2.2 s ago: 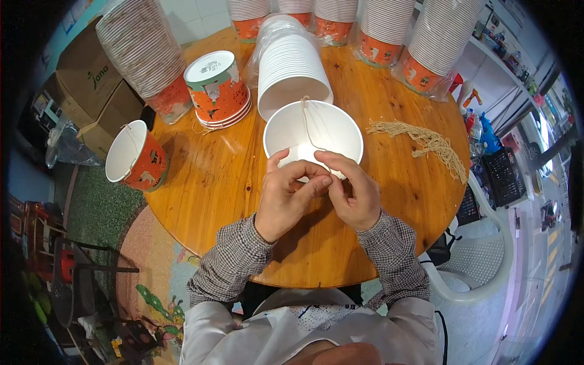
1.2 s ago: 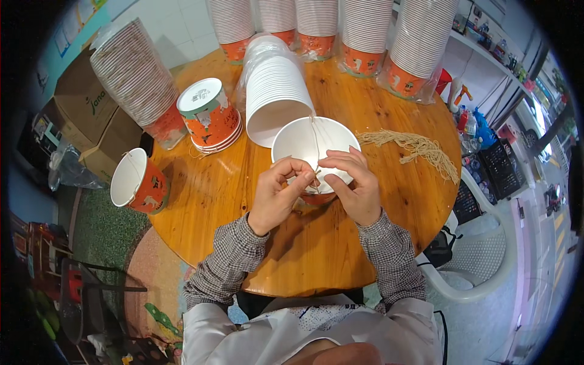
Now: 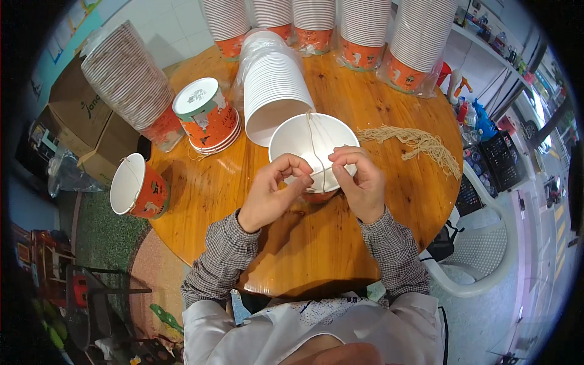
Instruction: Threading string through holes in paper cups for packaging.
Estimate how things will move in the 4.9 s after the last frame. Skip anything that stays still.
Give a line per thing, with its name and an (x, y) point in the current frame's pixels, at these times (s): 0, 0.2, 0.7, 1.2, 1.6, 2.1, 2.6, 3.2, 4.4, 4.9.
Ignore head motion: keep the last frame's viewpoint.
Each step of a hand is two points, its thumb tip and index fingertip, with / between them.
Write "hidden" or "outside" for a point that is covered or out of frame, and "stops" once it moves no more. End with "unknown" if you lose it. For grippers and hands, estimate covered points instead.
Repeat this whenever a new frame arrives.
orange and white paper cup: (314, 155) (307, 156) (307, 157) (327, 168) (328, 173) (326, 173) (326, 173) (313, 167) (310, 178) (313, 178)
piece of tan string: (321, 167) (320, 162) (316, 175) (335, 176) (338, 178) (335, 181) (335, 177) (314, 163) (291, 189) (291, 182)
left hand: (309, 177)/(310, 172) (295, 169)/(297, 164) (310, 179)/(310, 176) (319, 194)/(321, 191) (316, 204)/(324, 201) (322, 190)/(343, 140) (335, 164)/(337, 144) (290, 164)/(290, 157) (290, 194)/(295, 192) (283, 183)/(291, 181)
right hand: (335, 168)/(337, 164) (338, 161)/(342, 157) (343, 154)/(346, 149) (356, 153)/(359, 148) (357, 159)/(358, 156) (367, 157)/(369, 153) (363, 161)/(365, 159) (341, 176)/(344, 171) (301, 190)/(299, 181) (299, 187)/(299, 177)

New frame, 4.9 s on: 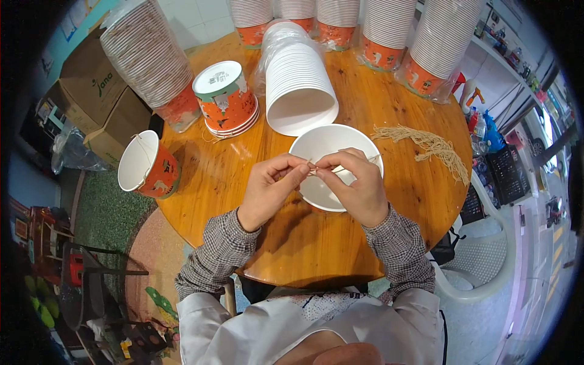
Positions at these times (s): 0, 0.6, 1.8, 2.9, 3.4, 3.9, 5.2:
piece of tan string: (314, 169) (318, 170) (317, 170) (318, 171) (323, 172) (333, 169) (345, 162)
left hand: (306, 169)/(313, 168) (310, 172)/(312, 169) (312, 175)/(315, 171) (296, 171)/(292, 168) (299, 177)/(298, 172) (327, 177)/(324, 174) (309, 178)/(306, 178)
right hand: (321, 174)/(322, 165) (328, 170)/(328, 166) (328, 172)/(330, 166) (344, 173)/(345, 170) (347, 167)/(348, 163) (344, 172)/(345, 165) (387, 151)/(388, 143)

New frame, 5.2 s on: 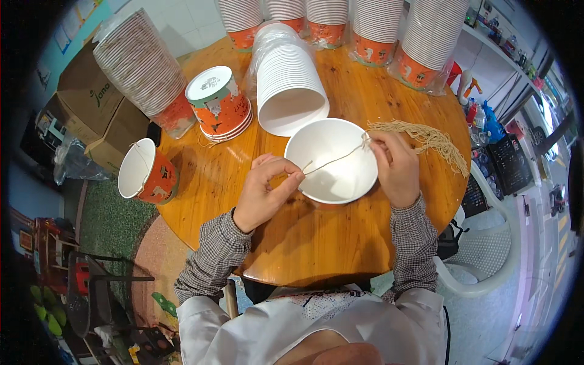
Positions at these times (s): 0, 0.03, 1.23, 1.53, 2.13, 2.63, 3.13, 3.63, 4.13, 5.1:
orange and white paper cup: (331, 162) (329, 162) (320, 144) (322, 148) (327, 152) (299, 145) (242, 109) (215, 99) stops
orange and white paper cup: (293, 111) (293, 111) (293, 111) (293, 111) (293, 111) (293, 111) (293, 111) (293, 111) (292, 109) (301, 134)
piece of tan string: (335, 160) (335, 161) (311, 145) (341, 137) (341, 144) (318, 113) hidden hidden hidden hidden
left hand: (300, 177)/(297, 177) (300, 177)/(298, 177) (300, 191)/(299, 186) (300, 183)/(300, 179) (313, 197)/(312, 186) (282, 184)/(282, 176) (193, 129)/(197, 125) (204, 130)/(209, 133) (268, 125)/(260, 122) (265, 159)/(261, 159)
right hand: (378, 146)/(378, 138) (370, 149)/(371, 140) (361, 157)/(363, 151) (320, 180)/(317, 169) (325, 183)/(332, 180) (332, 205)/(330, 186) (341, 178)/(336, 162) (335, 172)/(331, 160) (324, 118)/(331, 114) (347, 154)/(349, 140)

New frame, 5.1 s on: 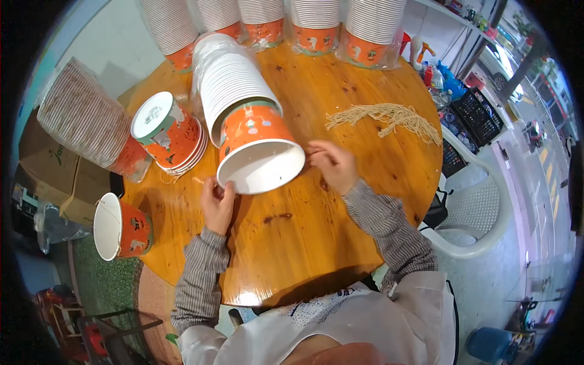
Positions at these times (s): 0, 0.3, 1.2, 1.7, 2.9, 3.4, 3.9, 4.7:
orange and white paper cup: (259, 151) (268, 174) (265, 176) (251, 164) (252, 160) (252, 160) (252, 162) (257, 163)
piece of tan string: hidden hidden hidden (372, 120) (338, 175) (350, 174) (342, 174) (338, 176)
bundle of tan strings: (392, 115) (392, 115) (392, 114) (392, 115) (377, 141) stops
left hand: (230, 182)/(226, 184) (205, 198)/(190, 179) (257, 221)/(251, 205) (246, 204)/(240, 188) (298, 204)/(297, 206) (294, 208)/(294, 200) (282, 190)/(283, 173) (288, 194)/(287, 184)
right hand: (313, 157)/(312, 141) (392, 120)/(392, 116) (394, 123)/(392, 119) (384, 119)/(384, 118) (312, 203)/(314, 198) (307, 197)/(308, 198) (301, 181)/(298, 183) (298, 184)/(297, 188)

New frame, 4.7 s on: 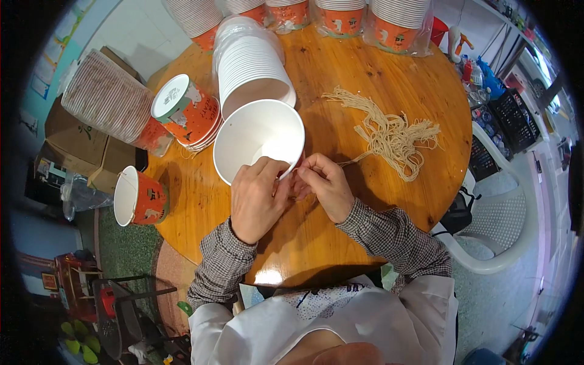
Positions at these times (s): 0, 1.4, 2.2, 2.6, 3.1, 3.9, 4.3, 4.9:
orange and white paper cup: (259, 144) (265, 143) (245, 144) (231, 156) (234, 154) (233, 162) (250, 167) (252, 165)
piece of tan string: (345, 163) (347, 162) (325, 149) (329, 155) (322, 156) (276, 175) (295, 166) (299, 161)
bundle of tan strings: (391, 133) (391, 133) (401, 116) (434, 110) stops
left hand: (287, 177)/(287, 167) (291, 175)/(295, 164) (256, 178)/(253, 179) (245, 195)/(241, 192) (254, 186)/(250, 187) (260, 154)/(259, 131) (285, 158)/(291, 158) (286, 153)/(292, 156)
right hand: (302, 168)/(302, 172) (299, 168)/(303, 168) (388, 123)/(390, 123) (424, 101)/(422, 89) (271, 199)/(280, 188) (301, 170)/(294, 164) (299, 138)/(296, 130) (307, 158)/(310, 153)

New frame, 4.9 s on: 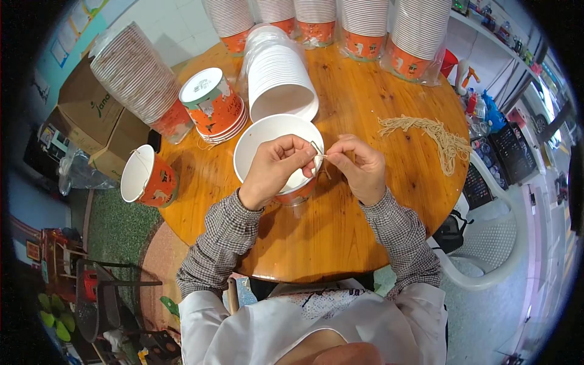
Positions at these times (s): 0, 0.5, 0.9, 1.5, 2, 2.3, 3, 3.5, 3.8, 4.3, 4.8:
piece of tan string: (321, 159) (324, 165) (326, 176) (319, 164) (315, 161) (318, 167) (318, 162) (322, 171) (323, 170) (320, 170) (318, 166)
left hand: (312, 149)/(315, 154) (304, 157)/(304, 149) (318, 158)/(316, 144) (309, 159)/(305, 143) (308, 160)/(307, 154) (306, 164)/(309, 158) (310, 159)/(311, 158) (314, 161)/(315, 168) (314, 164)/(318, 166) (312, 163)/(313, 166) (304, 161)/(306, 166)
right hand: (328, 157)/(331, 153) (334, 155)/(343, 154) (318, 147)/(324, 148) (321, 157)/(321, 154) (320, 163)/(324, 158) (323, 162)/(325, 156) (321, 162)/(323, 152) (322, 167)/(317, 155) (328, 164)/(327, 158) (331, 161)/(328, 157) (335, 155)/(331, 156)

